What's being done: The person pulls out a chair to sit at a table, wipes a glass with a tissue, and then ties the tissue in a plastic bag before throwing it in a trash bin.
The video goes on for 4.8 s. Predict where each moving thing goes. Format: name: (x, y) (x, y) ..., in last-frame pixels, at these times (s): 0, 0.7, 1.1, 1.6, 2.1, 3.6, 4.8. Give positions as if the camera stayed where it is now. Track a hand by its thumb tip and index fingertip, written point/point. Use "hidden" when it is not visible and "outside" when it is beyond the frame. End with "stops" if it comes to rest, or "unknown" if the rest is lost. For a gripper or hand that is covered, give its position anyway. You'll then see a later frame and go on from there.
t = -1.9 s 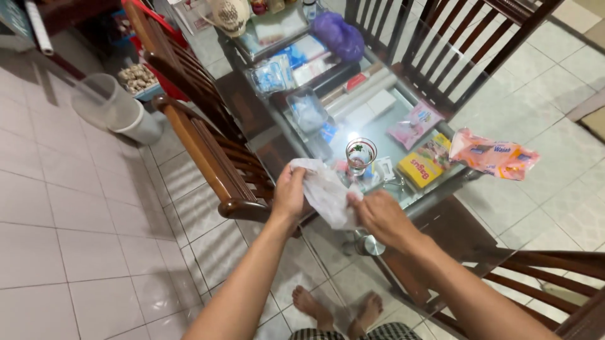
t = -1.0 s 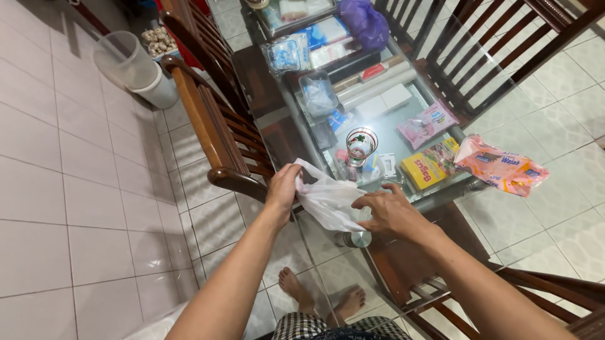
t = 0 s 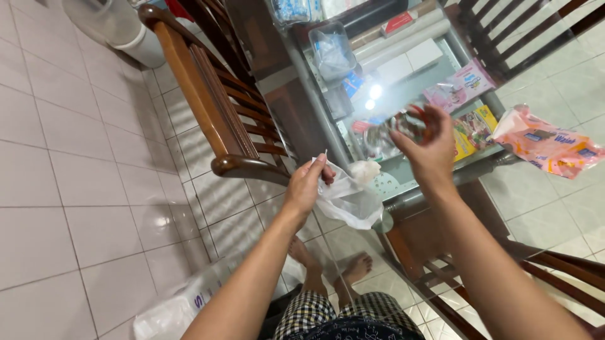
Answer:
white plastic bag: (350, 201) (308, 156) (343, 193) (351, 193) (342, 198) (382, 218) (361, 207)
patterned drinking glass: (401, 130) (349, 167) (331, 160) (323, 171) (317, 177) (365, 201) (375, 211)
crumpled white tissue: (364, 171) (363, 172) (363, 173) (360, 168) (350, 171) hidden hidden
left hand: (322, 157)/(331, 176) (346, 191)/(345, 140) (341, 184)/(322, 125) (328, 193)/(313, 135) (328, 196)/(311, 140) (359, 220)/(361, 176) (361, 193)/(372, 178)
right hand: (393, 135)/(420, 107) (332, 183)/(354, 146) (354, 186)/(374, 175) (381, 187)/(376, 176) (364, 175)/(368, 170) (391, 193)/(394, 181) (385, 194)/(382, 189)

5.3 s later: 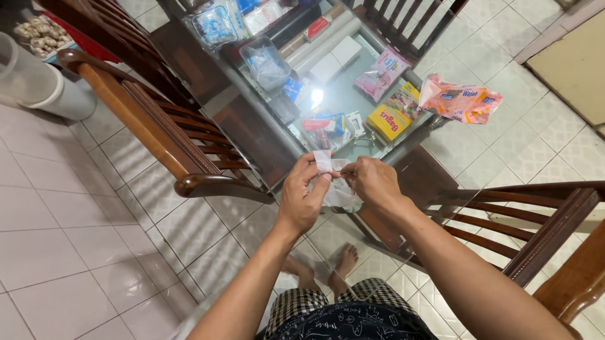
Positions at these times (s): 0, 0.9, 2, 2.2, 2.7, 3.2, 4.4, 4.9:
left hand: (328, 175)/(335, 171) (314, 151)/(318, 148) (344, 140)/(346, 156) (348, 141)/(343, 153) (345, 150)/(337, 156) (344, 144)/(334, 150) (311, 148)/(303, 157) (329, 169)/(317, 158)
right hand: (345, 176)/(344, 171) (387, 160)/(376, 157) (349, 159)/(344, 154) (353, 153)/(347, 156) (347, 156)/(348, 155) (344, 172)/(347, 161) (380, 197)/(374, 202) (375, 184)/(368, 186)

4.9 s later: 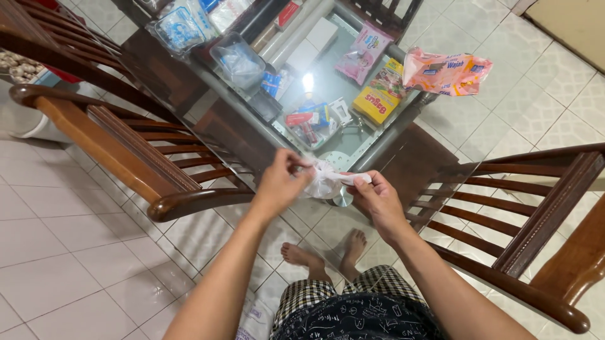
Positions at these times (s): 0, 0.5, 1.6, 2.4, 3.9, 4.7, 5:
left hand: (310, 170)/(297, 159) (324, 172)/(322, 162) (298, 149)/(304, 154) (315, 145)/(313, 144) (315, 148)/(316, 146) (288, 149)/(285, 150) (286, 144)/(289, 145)
right hand: (361, 178)/(354, 180) (357, 174)/(349, 177) (353, 169)/(352, 174) (321, 139)/(314, 149) (320, 157)/(326, 150) (351, 172)/(349, 175) (352, 162)/(350, 162)

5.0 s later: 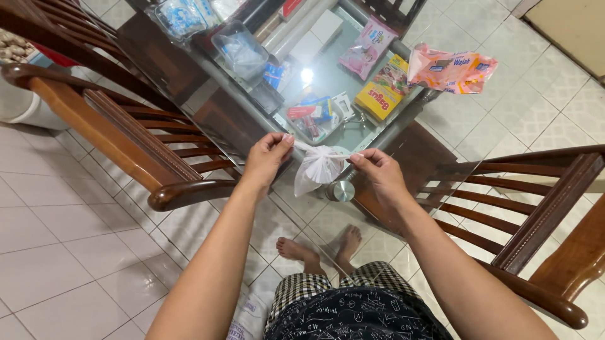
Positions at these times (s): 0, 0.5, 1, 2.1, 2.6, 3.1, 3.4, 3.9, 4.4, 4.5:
white plastic bag: (319, 168) (329, 163) (332, 162) (333, 164) (341, 172) (352, 160) (373, 147) (433, 141) (543, 156) (551, 158)
pink and orange tissue pack: (452, 70) (452, 70) (452, 70) (405, 117) stops
left hand: (290, 136)/(292, 138) (321, 160)/(317, 152) (327, 168)/(322, 161) (333, 183)/(321, 142) (336, 156)/(326, 147) (355, 152)/(334, 132) (383, 141)/(381, 133) (464, 137)/(442, 117) (580, 171)/(528, 133) (593, 178)/(536, 134)
right hand: (355, 156)/(353, 156) (347, 151)/(350, 142) (348, 150)/(347, 148) (401, 123)/(394, 118) (354, 185)/(345, 142) (352, 182)/(351, 140) (364, 172)/(376, 134) (440, 160)/(434, 119) (568, 160)/(553, 136) (576, 146)/(560, 140)

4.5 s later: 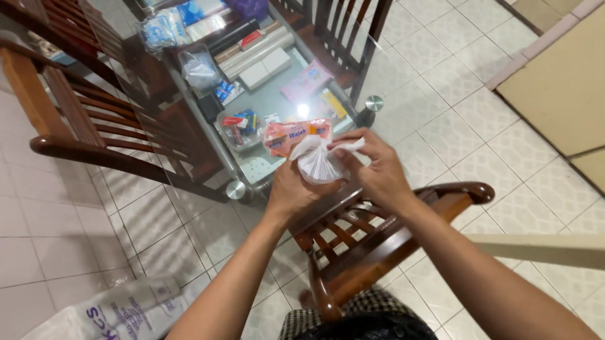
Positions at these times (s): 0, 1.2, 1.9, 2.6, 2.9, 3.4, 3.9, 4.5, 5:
white plastic bag: (320, 161) (389, 89) (380, 81) (381, 85) (377, 90) (377, 95) (381, 92) (386, 92) (380, 93)
left hand: (343, 181)/(317, 142) (404, 101)/(372, 83) (395, 90)/(358, 84) (370, 79)/(364, 89) (364, 86)/(360, 99) (351, 95)/(355, 104) (360, 72)/(363, 78) (373, 78)/(364, 77) (366, 81)/(363, 88)
right hand: (337, 154)/(331, 148) (405, 91)/(399, 81) (394, 72)/(385, 69) (387, 67)/(381, 75) (385, 68)/(379, 78) (384, 64)/(382, 73) (374, 62)/(368, 68) (377, 69)/(370, 76) (372, 66)/(370, 70)

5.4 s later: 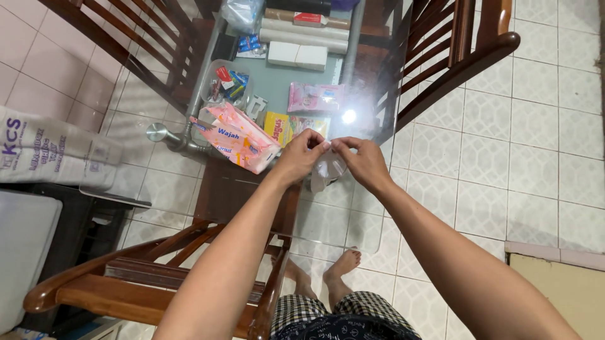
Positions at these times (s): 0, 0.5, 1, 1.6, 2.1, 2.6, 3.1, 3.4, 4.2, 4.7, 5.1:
white plastic bag: (327, 168) (325, 168) (327, 169) (331, 164) (331, 161) (318, 162) (317, 164) (322, 167) (366, 165) (433, 171) (571, 155)
patterned drinking glass: hidden hidden hidden hidden hidden hidden hidden hidden (368, 168) (435, 175) (572, 160)
left hand: (327, 144)/(321, 143) (327, 142)/(322, 141) (327, 142)/(322, 144) (307, 155)/(302, 155) (340, 181)/(318, 142) (309, 142)/(322, 139) (312, 141)/(328, 143) (316, 144)/(332, 146) (356, 140)/(335, 134) (437, 149)/(420, 142) (588, 141)/(552, 132)
right hand: (335, 144)/(334, 145) (331, 154)/(335, 151) (337, 152)/(341, 146) (355, 156)/(356, 156) (353, 172)/(344, 159) (355, 154)/(351, 144) (334, 161)/(341, 135) (336, 164)/(340, 139) (362, 166)/(357, 152) (429, 173)/(421, 160) (568, 156)/(544, 143)

